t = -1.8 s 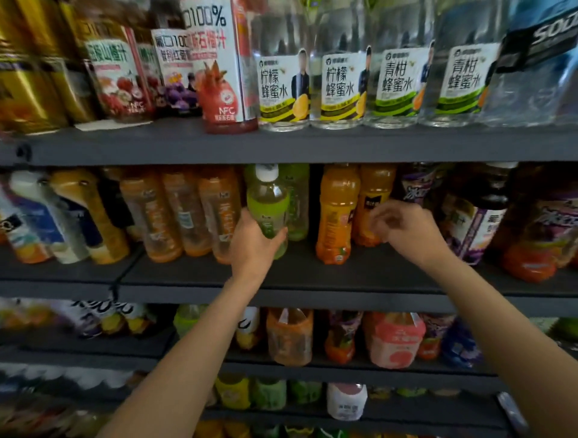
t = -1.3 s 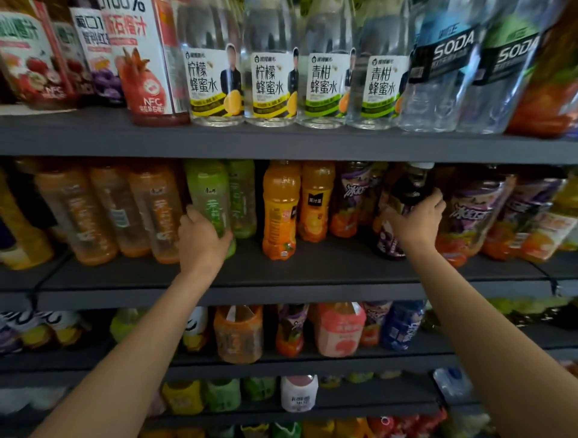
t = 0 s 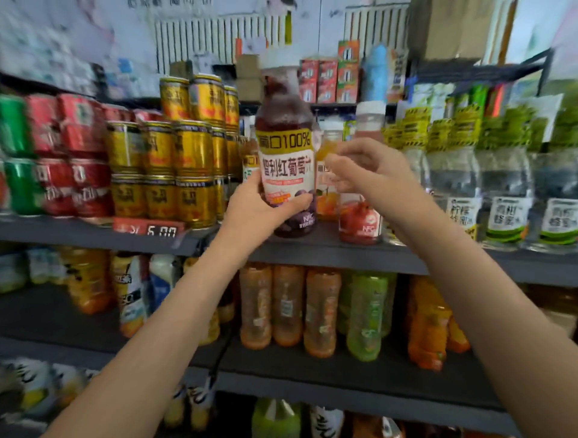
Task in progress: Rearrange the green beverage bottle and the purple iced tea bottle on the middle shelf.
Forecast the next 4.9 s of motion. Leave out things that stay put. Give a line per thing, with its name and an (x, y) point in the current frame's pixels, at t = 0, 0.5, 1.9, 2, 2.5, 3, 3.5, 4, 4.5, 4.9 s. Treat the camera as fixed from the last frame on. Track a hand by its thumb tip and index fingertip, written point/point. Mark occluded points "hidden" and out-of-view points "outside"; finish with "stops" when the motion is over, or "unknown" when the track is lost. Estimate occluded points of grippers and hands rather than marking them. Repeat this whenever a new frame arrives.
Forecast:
dark grape juice bottle: (286, 154) (290, 172) hidden hidden hidden hidden hidden hidden (293, 166) (293, 166)
purple iced tea bottle: outside outside outside outside outside (516, 328) (509, 322) (525, 319) stops
yellow-orange 100% juice bottle: hidden hidden outside outside outside outside (561, 322) outside (524, 220) (297, 158)
left hand: (310, 197)/(292, 175) (306, 200)/(283, 191) outside outside outside (536, 364)/(497, 334) (521, 350)/(485, 320) outside (453, 291)/(448, 254) (311, 212)/(282, 177)
right hand: (321, 161)/(328, 156) (357, 158)/(349, 161) outside outside outside (564, 345)/(563, 319) (541, 314)/(574, 300) outside (513, 254)/(483, 191) (276, 182)/(297, 150)

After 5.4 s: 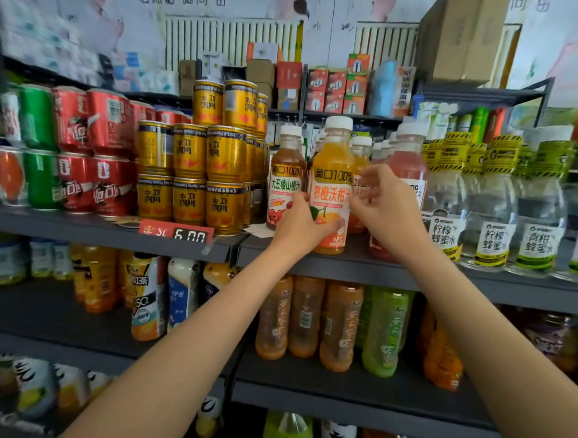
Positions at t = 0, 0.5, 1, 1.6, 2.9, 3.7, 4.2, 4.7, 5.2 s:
yellow-orange 100% juice bottle: (332, 187) (341, 189) (358, 187) stops
red pomegranate juice bottle: (406, 181) (406, 181) (398, 195) stops
amber tea bottle with orange label: hidden hidden hidden hidden outside outside outside outside (415, 406)
left hand: (345, 219)/(314, 198) (349, 231)/(322, 198) (368, 227)/(337, 200) (369, 200)/(350, 167) outside outside (411, 431)/(381, 434) (415, 435)/(374, 437) (432, 422)/(394, 372)
right hand: (346, 192)/(357, 171) (384, 210)/(423, 179) (380, 216)/(419, 168) (433, 211)/(454, 182) outside outside outside outside outside/(399, 384)

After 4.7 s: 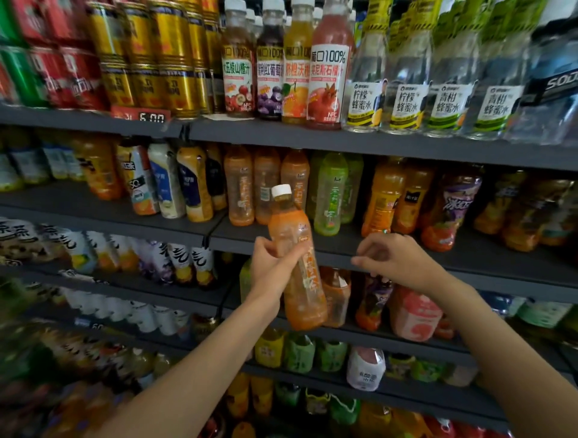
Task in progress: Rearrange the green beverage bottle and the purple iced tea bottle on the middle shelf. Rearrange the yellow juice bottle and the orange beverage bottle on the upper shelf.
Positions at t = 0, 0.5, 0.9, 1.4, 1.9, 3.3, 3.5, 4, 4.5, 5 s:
amber tea bottle with orange label: (297, 260) (311, 223) (258, 195) (260, 195) (265, 192) hidden hidden hidden (263, 194) (263, 194)
yellow-orange 100% juice bottle: outside outside outside outside outside outside outside outside outside (314, 101)
left hand: (308, 240)/(284, 246) (319, 231)/(306, 208) (237, 202)/(221, 195) (243, 202)/(235, 192) (239, 203)/(229, 190) outside outside outside outside (332, 138)/(305, 104)
right hand: (350, 259)/(356, 253) (295, 254)/(315, 220) (241, 208)/(274, 198) (244, 207)/(273, 198) (249, 204)/(279, 195) outside outside outside outside (313, 83)/(316, 72)

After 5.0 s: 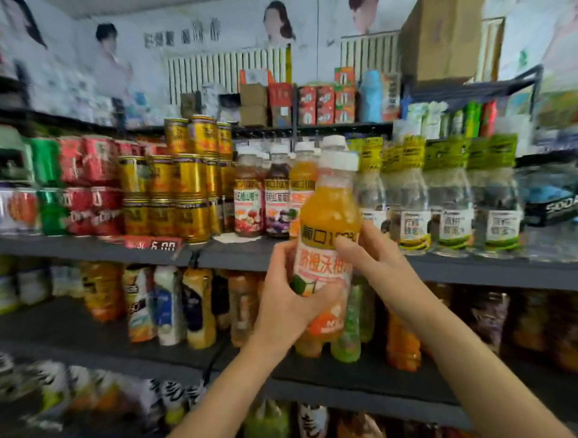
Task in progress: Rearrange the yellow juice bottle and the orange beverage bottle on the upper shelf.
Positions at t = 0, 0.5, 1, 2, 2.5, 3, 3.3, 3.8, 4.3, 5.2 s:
yellow-orange 100% juice bottle: (325, 246) (250, 199) (297, 197) stops
left hand: (348, 286)/(315, 245) (263, 211)/(239, 199) (310, 210)/(288, 195) (352, 220)/(345, 201) outside outside outside outside outside outside
right hand: (324, 238)/(324, 219) (330, 227)/(328, 231) (324, 233)/(337, 216) (425, 255)/(424, 253) outside outside outside outside outside/(84, 351) outside

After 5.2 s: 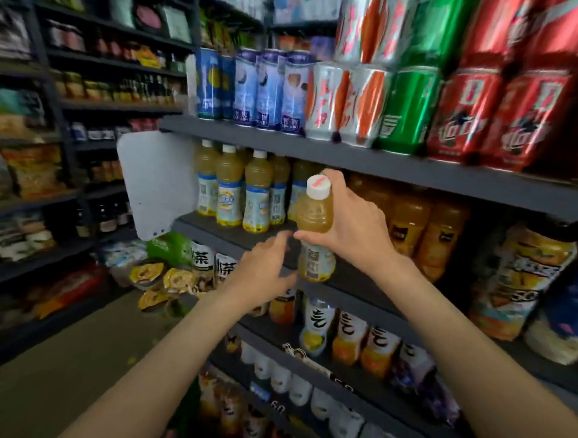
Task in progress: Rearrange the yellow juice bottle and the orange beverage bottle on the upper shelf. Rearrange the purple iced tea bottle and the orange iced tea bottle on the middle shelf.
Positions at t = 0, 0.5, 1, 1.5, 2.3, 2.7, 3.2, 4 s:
pale yellow drink bottle with blue label: (316, 228) (285, 203) stops
left hand: (300, 270)/(294, 229) (243, 228)/(246, 209) (290, 238)/(291, 221) outside unknown
right hand: (293, 232)/(320, 172) (273, 186)/(305, 172) (317, 248)/(329, 241) outside unknown

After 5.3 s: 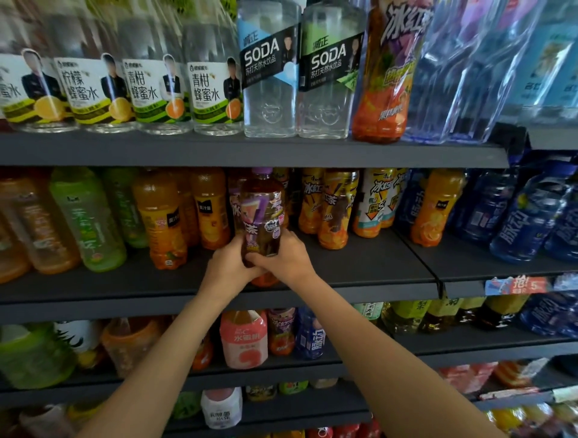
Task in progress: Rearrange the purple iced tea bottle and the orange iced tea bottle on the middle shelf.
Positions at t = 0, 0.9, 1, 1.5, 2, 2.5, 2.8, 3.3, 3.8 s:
purple iced tea bottle: (261, 226) (295, 214) (295, 214) (295, 214) (295, 214) hidden hidden hidden hidden
iced tea bottle with white and yellow label: (373, 202) (373, 202) (376, 204) (385, 219) (267, 265) outside outside outside outside
left hand: (267, 261)/(256, 232) (300, 251)/(303, 230) (309, 252)/(312, 229) (349, 259)/(346, 234) (234, 290)/(232, 262) outside outside outside outside
right hand: (245, 255)/(268, 235) (382, 210)/(398, 208) (368, 203)/(391, 199) (372, 229)/(393, 208) (243, 314)/(257, 248) outside outside outside outside

